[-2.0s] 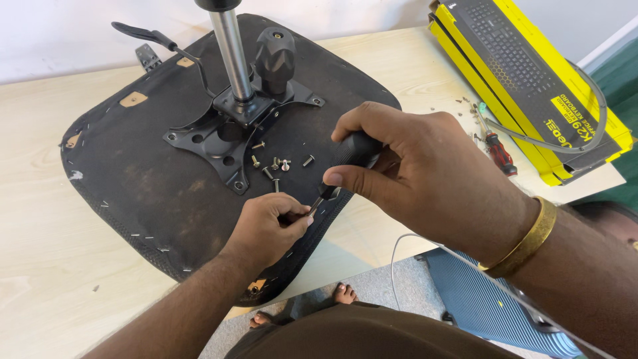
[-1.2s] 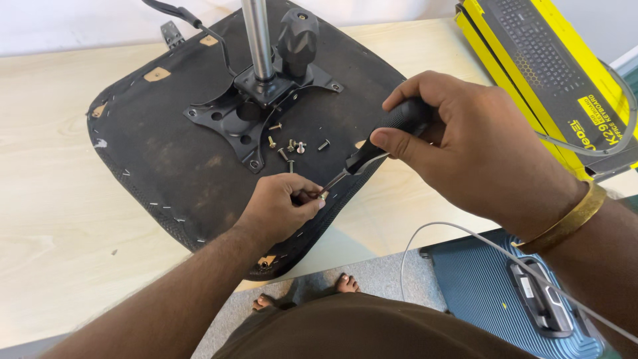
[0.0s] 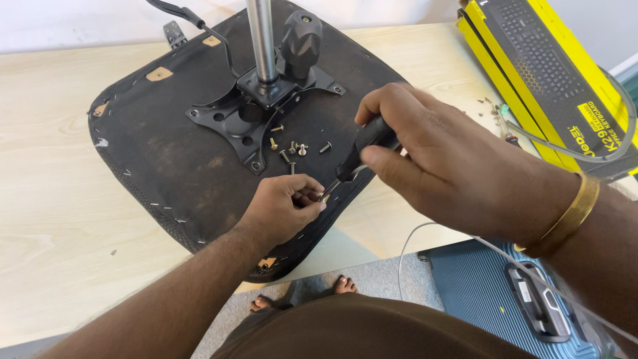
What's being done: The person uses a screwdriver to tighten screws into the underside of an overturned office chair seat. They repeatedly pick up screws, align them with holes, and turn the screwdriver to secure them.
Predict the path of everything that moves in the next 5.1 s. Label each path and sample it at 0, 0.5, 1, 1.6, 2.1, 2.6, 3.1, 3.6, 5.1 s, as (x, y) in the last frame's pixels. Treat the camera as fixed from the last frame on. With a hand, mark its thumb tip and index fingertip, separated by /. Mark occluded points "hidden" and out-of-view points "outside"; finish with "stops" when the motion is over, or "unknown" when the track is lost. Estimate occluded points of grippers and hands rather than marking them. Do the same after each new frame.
black-handled screwdriver: (361, 152) (347, 148) (343, 150) (340, 155) (345, 150) (343, 148) (339, 154) (342, 155) (346, 150)
right hand: (369, 157)/(370, 123) (350, 156)/(342, 121) (352, 158)/(330, 102) (334, 172)/(319, 124) (335, 167)/(323, 135) (335, 159)/(309, 129) (359, 164)/(317, 125) (340, 177)/(335, 131) (357, 174)/(343, 132)

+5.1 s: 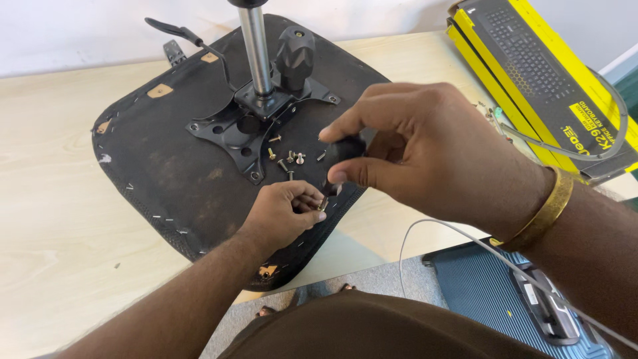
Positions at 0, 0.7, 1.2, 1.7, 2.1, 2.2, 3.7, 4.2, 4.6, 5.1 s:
right hand: (352, 183)/(338, 142) (354, 165)/(338, 125) (352, 177)/(329, 135) (371, 158)/(337, 135) (353, 175)/(344, 135) (347, 174)/(338, 131) (353, 179)/(326, 153) (351, 179)/(337, 139) (353, 186)/(346, 137) (355, 185)/(334, 149)

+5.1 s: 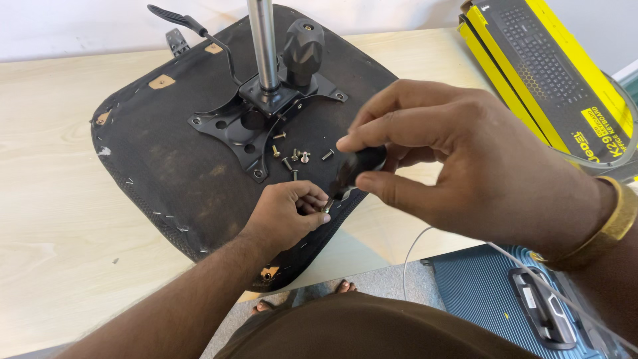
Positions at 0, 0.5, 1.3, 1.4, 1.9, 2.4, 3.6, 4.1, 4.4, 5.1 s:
right hand: (366, 190)/(345, 151) (366, 186)/(347, 148) (354, 180)/(348, 131) (363, 181)/(345, 135) (356, 173)/(336, 133) (363, 175)/(340, 143) (360, 181)/(337, 149) (366, 181)/(342, 155) (366, 186)/(348, 145) (370, 191)/(349, 144)

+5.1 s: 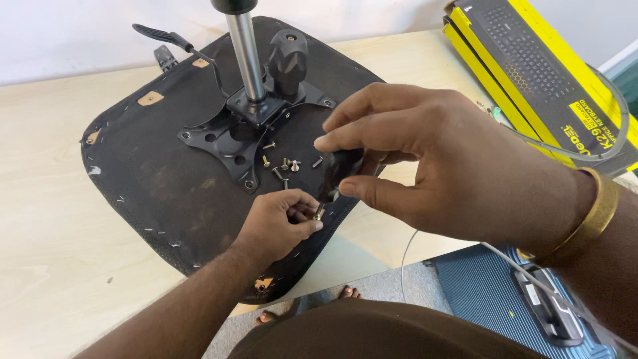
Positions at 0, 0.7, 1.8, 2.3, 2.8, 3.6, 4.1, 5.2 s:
right hand: (347, 195)/(324, 149) (351, 188)/(332, 151) (353, 187)/(328, 144) (351, 189)/(330, 145) (355, 196)/(343, 151) (362, 196)/(331, 162) (356, 200)/(321, 165) (345, 187)/(329, 144)

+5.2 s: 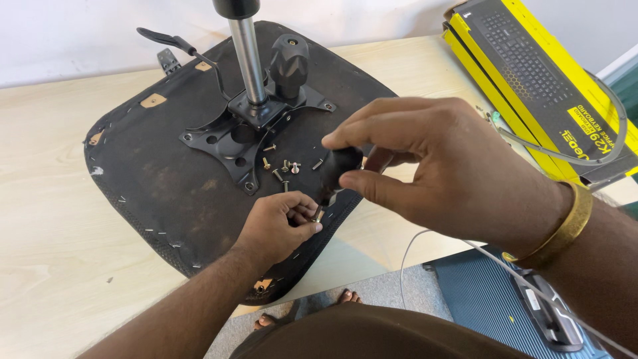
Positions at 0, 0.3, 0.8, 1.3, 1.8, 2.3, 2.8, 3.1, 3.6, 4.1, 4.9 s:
right hand: (347, 189)/(331, 145) (348, 193)/(321, 151) (346, 200)/(318, 153) (353, 164)/(323, 127) (353, 176)/(324, 142) (364, 173)/(321, 149) (345, 186)/(318, 150) (353, 173)/(320, 136) (355, 181)/(315, 149) (348, 176)/(318, 153) (356, 162)/(326, 135)

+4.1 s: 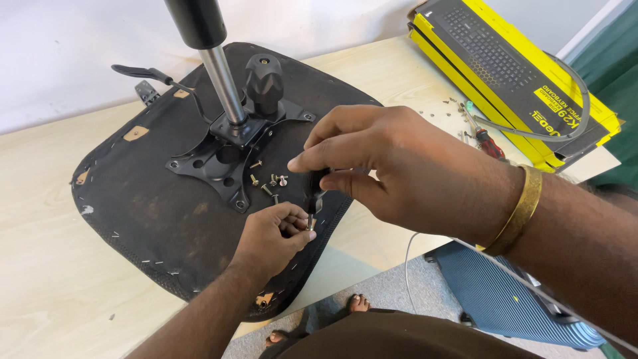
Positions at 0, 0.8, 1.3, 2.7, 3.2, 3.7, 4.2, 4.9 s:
right hand: (328, 188)/(296, 170) (334, 174)/(302, 151) (340, 181)/(306, 156) (329, 185)/(307, 152) (332, 192)/(305, 153) (339, 193)/(312, 156) (336, 185)/(315, 143) (334, 195)/(320, 153)

